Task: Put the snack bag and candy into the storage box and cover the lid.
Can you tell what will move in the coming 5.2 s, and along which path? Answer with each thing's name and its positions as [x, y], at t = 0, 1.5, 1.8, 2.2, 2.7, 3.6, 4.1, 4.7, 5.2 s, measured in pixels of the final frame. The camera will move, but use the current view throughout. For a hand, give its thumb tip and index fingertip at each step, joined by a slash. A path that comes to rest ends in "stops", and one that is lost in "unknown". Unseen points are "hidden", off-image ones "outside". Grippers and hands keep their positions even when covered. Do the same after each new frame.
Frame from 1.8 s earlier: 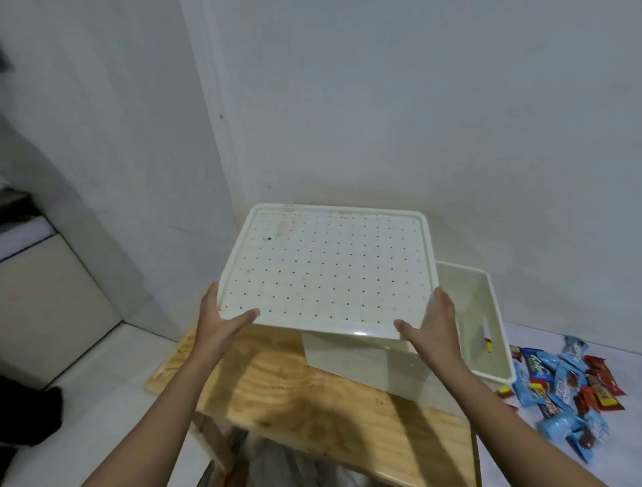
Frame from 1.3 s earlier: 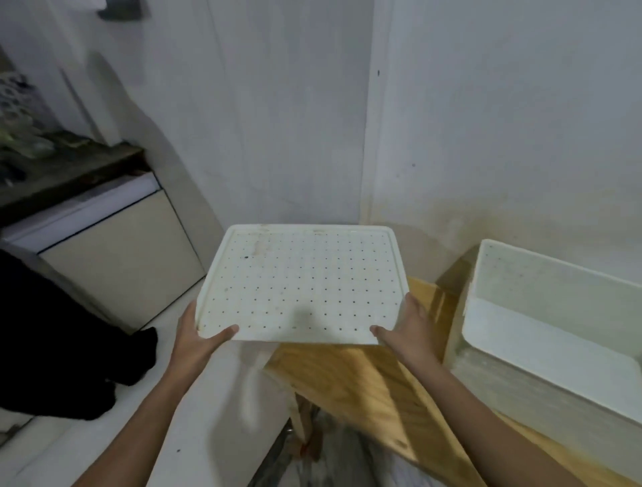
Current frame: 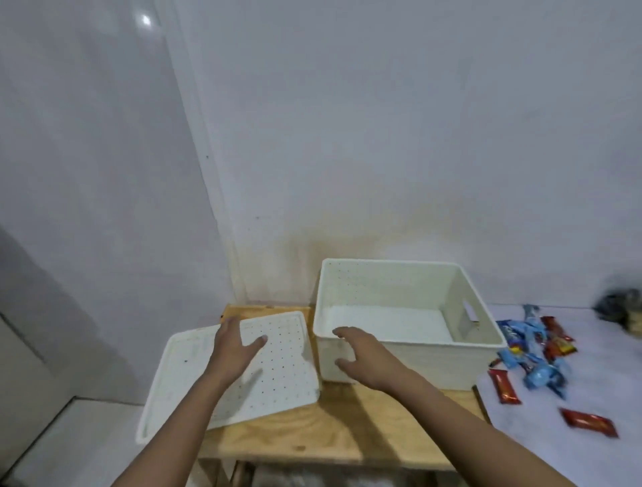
white perforated lid: [233, 372] hidden hidden hidden hidden [267, 346] stops
clear bag of dark snacks: hidden outside outside outside [611, 232] [440, 297] stops
clear bag of orange chips: hidden outside outside outside outside [454, 311] [446, 317] stops
left hand: [271, 333]/[248, 313] outside/[638, 256] outside/[633, 263] outside [599, 191]/[600, 196] [447, 277]/[452, 281] [435, 265]/[433, 265] outside/[617, 286] outside/[623, 293]
right hand: [342, 356]/[340, 326] outside outside outside outside [471, 284]/[467, 285] [462, 275]/[455, 271] outside outside

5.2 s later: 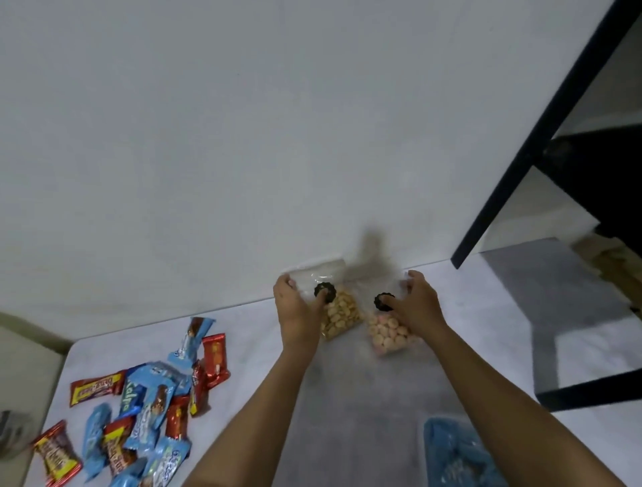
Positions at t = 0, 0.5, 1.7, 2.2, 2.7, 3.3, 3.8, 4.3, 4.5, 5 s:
clear bag of yellow snacks: [334, 305] [323, 321] outside outside outside stops
clear bag of pink snacks: [387, 321] [381, 341] outside outside outside stops
clear tub of light blue packets: [463, 457] [463, 457] [463, 457] [463, 457] [463, 457] [486, 457] [375, 436] outside outside outside
left hand: [326, 292]/[298, 278] [305, 291]/[306, 299] outside outside outside outside outside outside outside outside
right hand: [380, 295]/[404, 275] [385, 303]/[400, 316] outside outside outside/[175, 471] outside outside/[423, 475] outside outside outside

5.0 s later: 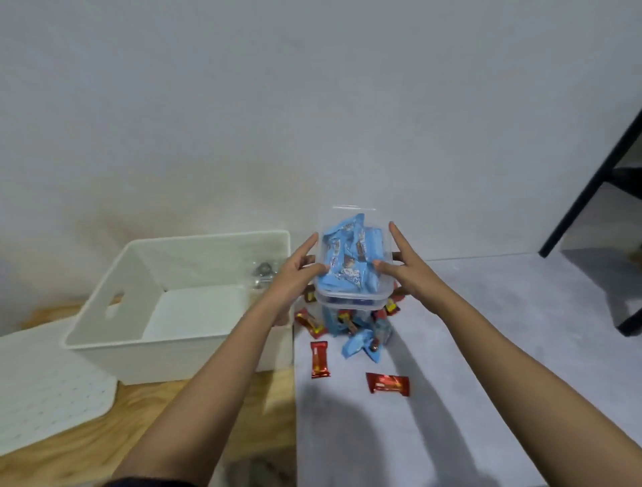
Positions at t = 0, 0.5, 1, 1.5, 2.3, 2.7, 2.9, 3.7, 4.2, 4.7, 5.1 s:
clear tub of dark blue packets: [353, 302] [165, 310] [182, 328] [178, 331] [183, 312] [185, 304] stops
clear tub of light blue packets: [353, 256] [189, 275] [200, 300] [191, 298] [158, 299] stops
handful of wrapped candy bars: [329, 321] [329, 321] [329, 321] [329, 321] [329, 321] [329, 321] [329, 321] [328, 289] [330, 292] [333, 295] [334, 300]
handful of wrapped candy bars: [371, 331] [371, 331] [371, 331] [371, 331] [371, 331] [371, 331] [371, 331] [377, 284] [370, 282] [368, 282] [381, 284]
left hand: [325, 266]/[317, 234] [132, 283]/[137, 250] [159, 291]/[160, 270] [116, 259]/[125, 243] [210, 233]/[214, 213] [331, 339]/[338, 313] [331, 371]/[316, 338] [346, 284]/[331, 270] [345, 283]/[332, 273] [348, 285]/[333, 278] [347, 292]/[334, 285]
right hand: [369, 259]/[386, 222] [171, 272]/[195, 240] [186, 293]/[206, 266] [181, 294]/[201, 266] [273, 260]/[283, 233] [369, 364]/[399, 347] [356, 363]/[382, 336] [358, 282]/[369, 263] [358, 280]/[363, 265] [359, 277]/[362, 269] [371, 278]/[374, 269]

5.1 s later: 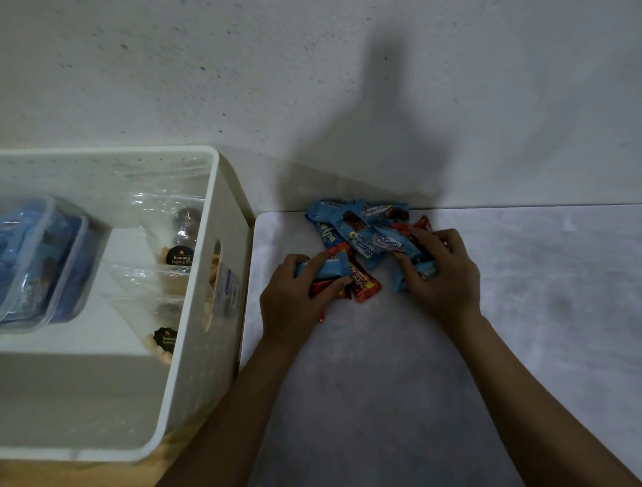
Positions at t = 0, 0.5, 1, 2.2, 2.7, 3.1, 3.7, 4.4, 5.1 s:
handful of wrapped candy bars: [326, 271] [334, 279] [342, 250] [75, 332] stops
handful of wrapped candy bars: [413, 246] [438, 257] [479, 232] [108, 297] stops
blue wrapped candy bars: [326, 221] [326, 221] [326, 221] [326, 221] [326, 221] [326, 221] [339, 219] [337, 244] [340, 266]
blue and red candy bars: [359, 241] [359, 241] [359, 241] [359, 241] [359, 241] [359, 241] [379, 230] [382, 238] [404, 247]
left hand: [346, 276]/[326, 252] [352, 287]/[329, 258] [358, 275]/[334, 234] outside outside/[14, 222] [327, 219]/[332, 186] [342, 236]/[340, 215] [335, 253]/[333, 235] [331, 275]/[328, 252]
right hand: [396, 251]/[406, 227] [423, 259]/[441, 229] [460, 245]/[488, 206] [10, 309]/[32, 258] [55, 256]/[62, 210] [375, 254]/[402, 214] [377, 248]/[388, 217] [381, 253]/[392, 229] [407, 271]/[414, 237]

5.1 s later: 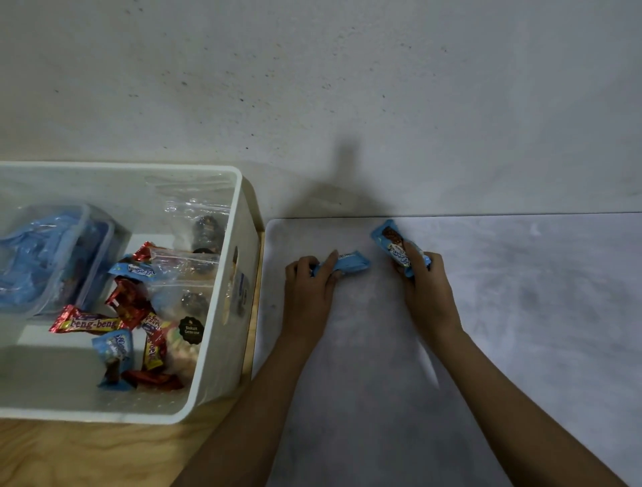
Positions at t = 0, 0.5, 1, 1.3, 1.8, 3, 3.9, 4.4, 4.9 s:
white perforated lid: outside outside outside outside outside [16, 344] [143, 263] [194, 247] [200, 240]
blue wrapped candy bars: [343, 264] [366, 251] [19, 172] outside outside hidden hidden hidden hidden
blue and red candy bars: [398, 248] [433, 254] [139, 213] [50, 299] [16, 365] hidden hidden hidden hidden
left hand: [336, 271]/[333, 252] [356, 264]/[355, 235] [4, 184]/[17, 120] outside outside outside outside outside outside
right hand: [401, 269]/[406, 239] [443, 277]/[446, 241] [196, 237]/[185, 165] [78, 311]/[82, 264] outside outside outside/[18, 393] [99, 330]/[178, 324] [151, 291]/[229, 274]

